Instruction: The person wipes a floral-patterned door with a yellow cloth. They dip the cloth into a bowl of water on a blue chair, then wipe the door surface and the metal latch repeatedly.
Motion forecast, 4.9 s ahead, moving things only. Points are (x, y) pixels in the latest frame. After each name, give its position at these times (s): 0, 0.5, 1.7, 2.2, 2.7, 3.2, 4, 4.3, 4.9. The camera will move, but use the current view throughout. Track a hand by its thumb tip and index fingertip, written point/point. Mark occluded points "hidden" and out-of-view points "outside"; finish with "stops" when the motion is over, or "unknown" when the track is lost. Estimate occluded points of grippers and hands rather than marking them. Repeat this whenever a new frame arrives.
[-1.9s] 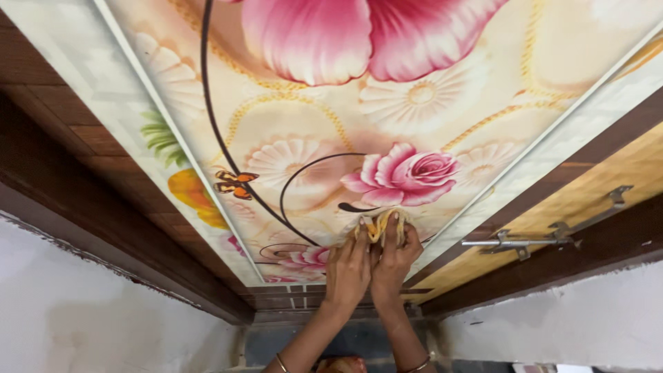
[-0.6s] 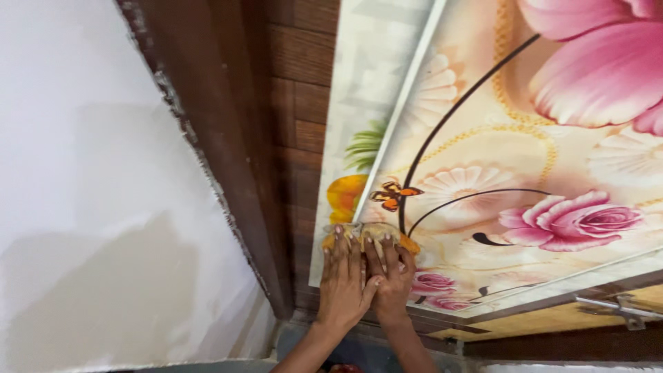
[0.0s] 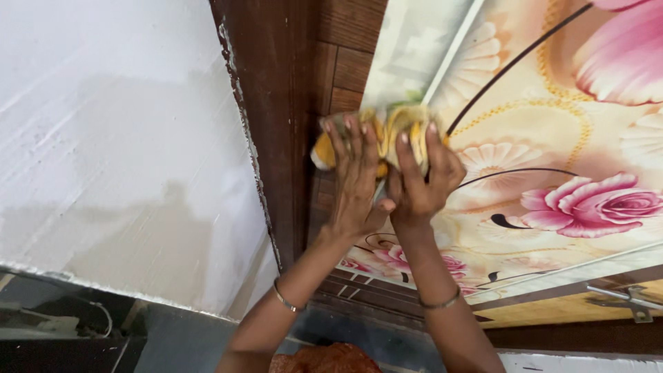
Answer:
yellow cloth: (381, 135) (348, 201) (431, 204) (441, 262) (531, 249) (646, 274) outside outside outside
left hand: (394, 205)/(369, 133) (367, 251)/(337, 208) (447, 266)/(433, 212) (453, 304)/(441, 260) (552, 291)/(558, 252) (629, 283)/outside outside outside outside
right hand: (396, 156)/(400, 141) (346, 216)/(344, 207) (444, 224)/(446, 222) (452, 281)/(453, 273) (550, 278)/(553, 266) (639, 288)/(642, 284) outside outside outside

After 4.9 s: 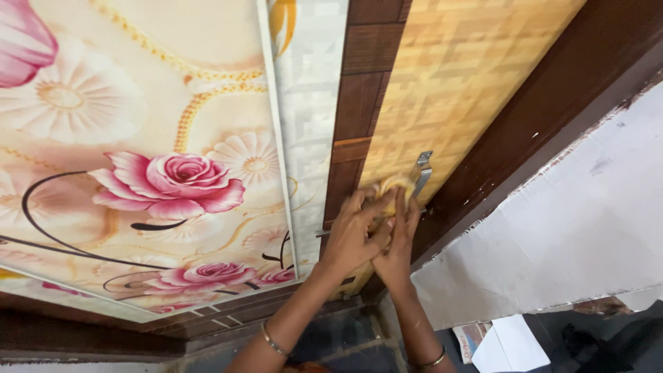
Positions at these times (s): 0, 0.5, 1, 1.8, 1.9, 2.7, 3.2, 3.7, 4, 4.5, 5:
yellow cloth: (392, 192) (391, 177) (397, 219) (457, 144) (448, 144) (357, 205) (253, 169) (195, 264) (46, 236) (107, 308) (47, 300)
left hand: (384, 221)/(391, 188) (369, 202)/(368, 167) (412, 263)/(392, 196) (353, 186)/(347, 150) (351, 184)/(348, 150) (312, 247)/(294, 201) (163, 286)/(107, 253) outside outside outside outside
right hand: (372, 222)/(401, 187) (378, 196)/(402, 174) (374, 239)/(397, 204) (441, 171)/(468, 130) (431, 172)/(457, 131) (344, 224)/(366, 194) (239, 181)/(266, 157) (202, 269)/(185, 251) (43, 250)/(28, 224) (124, 310)/(104, 310) (61, 311)/(39, 291)

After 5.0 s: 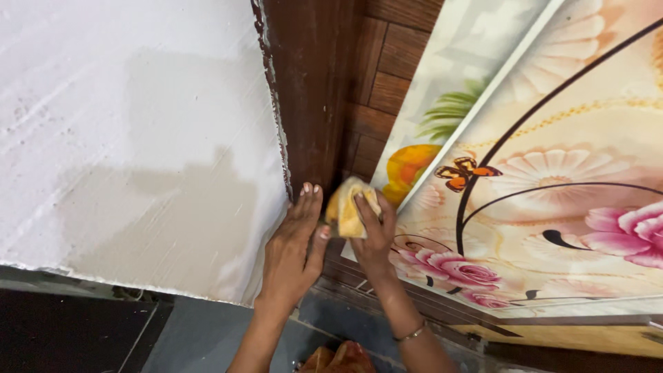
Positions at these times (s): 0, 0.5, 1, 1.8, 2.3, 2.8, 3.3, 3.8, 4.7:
yellow cloth: (351, 206) (331, 241) (347, 207) (426, 236) (484, 265) (553, 298) (550, 320) (562, 334) (584, 358)
left hand: (322, 232)/(317, 188) (347, 250)/(312, 192) (340, 232)/(322, 193) (384, 251)/(350, 200) (486, 291)/(474, 232) (556, 340)/(521, 261) (612, 368)/(570, 276) outside/(641, 339) outside/(635, 339)
right hand: (348, 220)/(358, 198) (325, 249)/(336, 228) (347, 217)/(344, 201) (406, 241)/(447, 236) (470, 272)/(510, 267) (543, 293)/(573, 308) (523, 319)/(556, 317) (548, 325)/(583, 322) (563, 360)/(595, 361)

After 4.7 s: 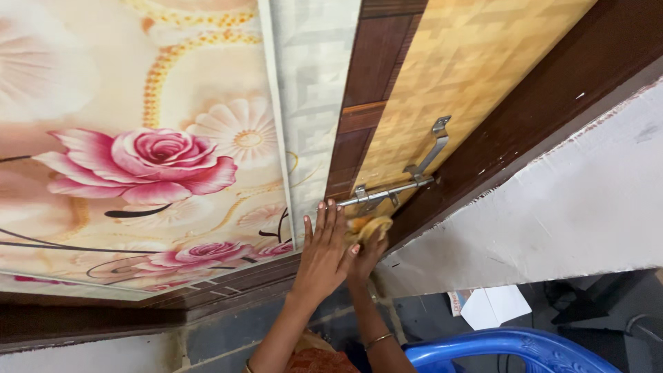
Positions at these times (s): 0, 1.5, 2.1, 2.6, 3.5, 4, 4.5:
yellow cloth: (371, 229) (387, 220) (380, 207) (418, 240) (363, 194) (372, 199) (405, 230)
metal latch hasp: (366, 207) (376, 199) (379, 209) (381, 219) (383, 232) (384, 239) (390, 213)
left hand: (356, 242)/(339, 206) (354, 221)/(370, 232) (353, 222)/(371, 241) (348, 223)/(382, 232) (342, 230)/(378, 227) (345, 233)/(380, 230) (351, 228)/(387, 221)
right hand: (360, 242)/(378, 225) (392, 240)/(392, 211) (380, 220)/(382, 193) (421, 245)/(428, 221) (361, 213)/(352, 188) (383, 203)/(370, 188) (404, 234)/(403, 214)

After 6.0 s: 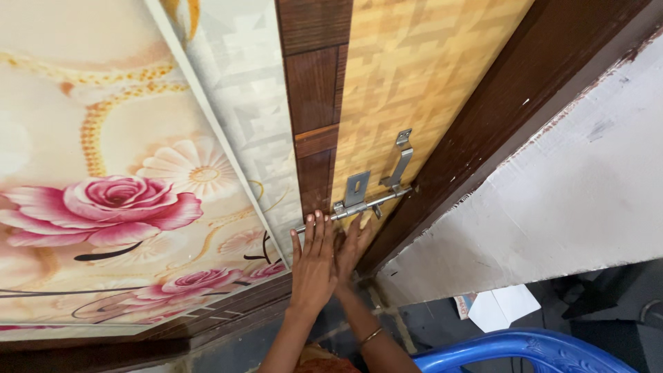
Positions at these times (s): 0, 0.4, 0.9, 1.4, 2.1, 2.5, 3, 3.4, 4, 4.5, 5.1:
yellow cloth: (363, 220) (341, 235) (377, 219) (384, 208) (347, 223) (348, 234) (371, 225) (357, 227) (329, 233) (245, 252) (93, 295)
left hand: (326, 263)/(326, 218) (320, 258)/(322, 217) (320, 260)/(322, 217) (322, 258)/(322, 218) (327, 251)/(326, 218) (327, 263)/(326, 220) (330, 264)/(328, 218) (335, 270)/(330, 220) (275, 309)/(270, 279) (222, 325)/(215, 298) (108, 336)/(73, 317)
right hand: (337, 229)/(358, 214) (325, 257)/(329, 236) (382, 227)/(389, 205) (386, 226)/(389, 201) (331, 248)/(345, 219) (341, 253)/(348, 225) (376, 228)/(394, 211) (320, 250)/(337, 231) (329, 233)/(348, 214) (240, 265)/(256, 239) (107, 313)/(99, 282)

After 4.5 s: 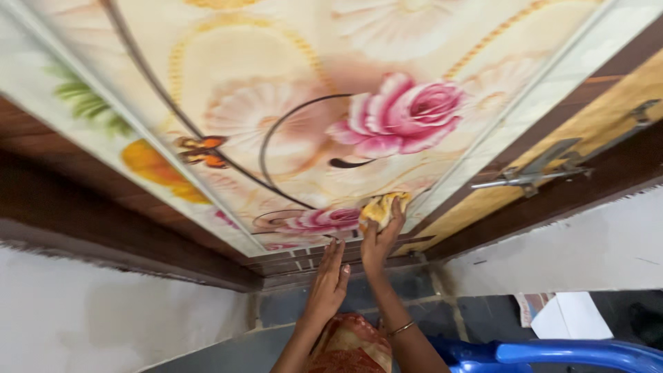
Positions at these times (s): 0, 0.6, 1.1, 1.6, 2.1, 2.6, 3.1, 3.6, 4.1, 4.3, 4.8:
yellow cloth: (382, 208) (274, 206) (224, 200) (254, 232) (186, 189) (215, 238) (183, 253) (196, 260) (195, 250) (198, 219) (270, 232)
left hand: (346, 266)/(341, 241) (276, 243)/(258, 219) (243, 227)/(224, 209) (273, 270)/(254, 243) (241, 216)/(197, 202) (258, 266)/(224, 248) (226, 286)/(184, 272) (231, 289)/(194, 270) (238, 289)/(199, 264) (238, 259)/(207, 236) (286, 267)/(277, 244)
right hand: (375, 219)/(396, 200) (278, 224)/(285, 196) (233, 209)/(222, 198) (255, 247)/(241, 235) (183, 204)/(173, 195) (228, 256)/(204, 243) (195, 262)/(187, 238) (192, 269)/(198, 241) (206, 258)/(186, 239) (210, 236)/(187, 225) (273, 242)/(258, 233)

